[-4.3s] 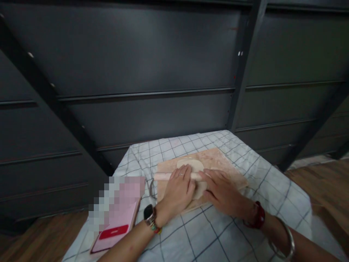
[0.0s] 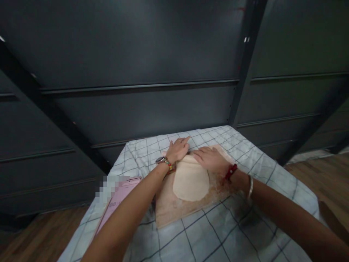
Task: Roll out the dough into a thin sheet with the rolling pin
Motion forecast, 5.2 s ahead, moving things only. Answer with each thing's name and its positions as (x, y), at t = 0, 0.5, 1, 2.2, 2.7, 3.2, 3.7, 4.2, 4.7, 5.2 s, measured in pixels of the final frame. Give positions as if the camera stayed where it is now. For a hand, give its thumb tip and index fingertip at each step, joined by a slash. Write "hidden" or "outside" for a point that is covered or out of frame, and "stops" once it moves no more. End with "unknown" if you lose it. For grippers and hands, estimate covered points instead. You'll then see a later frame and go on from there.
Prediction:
wooden rolling pin: (190, 159) (190, 159) (191, 153) (181, 177) (175, 177) (173, 176) (177, 181) (169, 176) (167, 175) (183, 181)
left hand: (187, 142)/(190, 136) (189, 146)/(191, 139) (186, 140)/(186, 136) (165, 181)/(167, 168) (159, 178)/(160, 168) (159, 177)/(160, 169) (167, 182)/(161, 169) (153, 174)/(148, 166) (155, 176)/(154, 171) (182, 192)/(175, 177)

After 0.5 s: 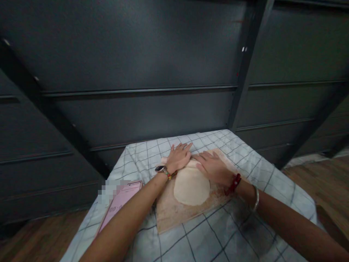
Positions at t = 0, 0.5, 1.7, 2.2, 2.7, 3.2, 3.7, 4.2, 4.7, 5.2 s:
wooden rolling pin: (191, 163) (192, 157) (183, 181) (177, 181) (174, 180) (178, 185) (170, 180) (168, 179) (185, 185) (170, 176)
left hand: (190, 149)/(192, 142) (187, 144)/(187, 140) (168, 185)/(169, 172) (161, 182)/(161, 172) (161, 181)/(161, 173) (169, 186)/(163, 173) (155, 178)/(149, 170) (157, 179)/(156, 175) (184, 196)/(176, 181) (160, 173)/(152, 168)
right hand: (198, 162)/(196, 159) (199, 154)/(201, 151) (201, 174)/(194, 169) (177, 163)/(175, 162) (172, 166)/(171, 158) (178, 165)/(172, 160) (164, 156)/(160, 153) (165, 157)/(163, 157) (193, 173)/(185, 165) unknown

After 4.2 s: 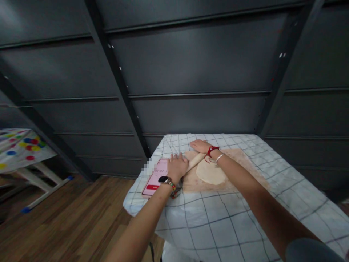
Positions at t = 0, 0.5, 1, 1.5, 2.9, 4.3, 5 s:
wooden rolling pin: (192, 163) (204, 169) (194, 161) (196, 163) (196, 161) (195, 157) (200, 153)
left hand: (184, 160)/(183, 157) (203, 174)/(198, 164) (187, 156)/(181, 152) (193, 162)/(190, 156) (200, 161)/(194, 152) (196, 156)/(192, 151) (198, 152)/(196, 145)
right hand: (192, 146)/(190, 147) (212, 161)/(206, 155) unknown

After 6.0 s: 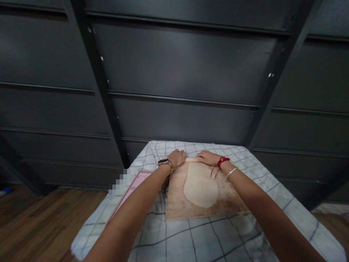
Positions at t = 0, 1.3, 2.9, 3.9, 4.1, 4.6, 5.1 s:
wooden rolling pin: (191, 159) (201, 171) (202, 176) (202, 174) (202, 176) (202, 173) (200, 180)
left hand: (185, 155)/(184, 157) (196, 156)/(194, 157) (196, 165)/(196, 163) (198, 165)/(196, 163) (198, 168)/(197, 167) (199, 166)/(197, 161) (197, 168)/(195, 164)
right hand: (195, 162)/(196, 156) (207, 171)/(207, 165) (208, 167)/(205, 163) (209, 168)/(203, 164) (210, 169)/(206, 163) stops

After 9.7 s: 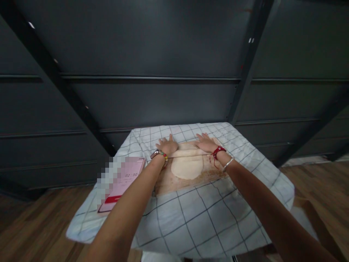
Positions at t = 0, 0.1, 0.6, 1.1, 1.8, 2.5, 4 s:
wooden rolling pin: (187, 153) (188, 155) (188, 160) (188, 160) (188, 158) (188, 155) (188, 159)
left hand: (176, 144)/(172, 136) (176, 147)/(174, 138) (179, 148)/(177, 138) (182, 148)/(179, 139) (179, 149)/(177, 140) unknown

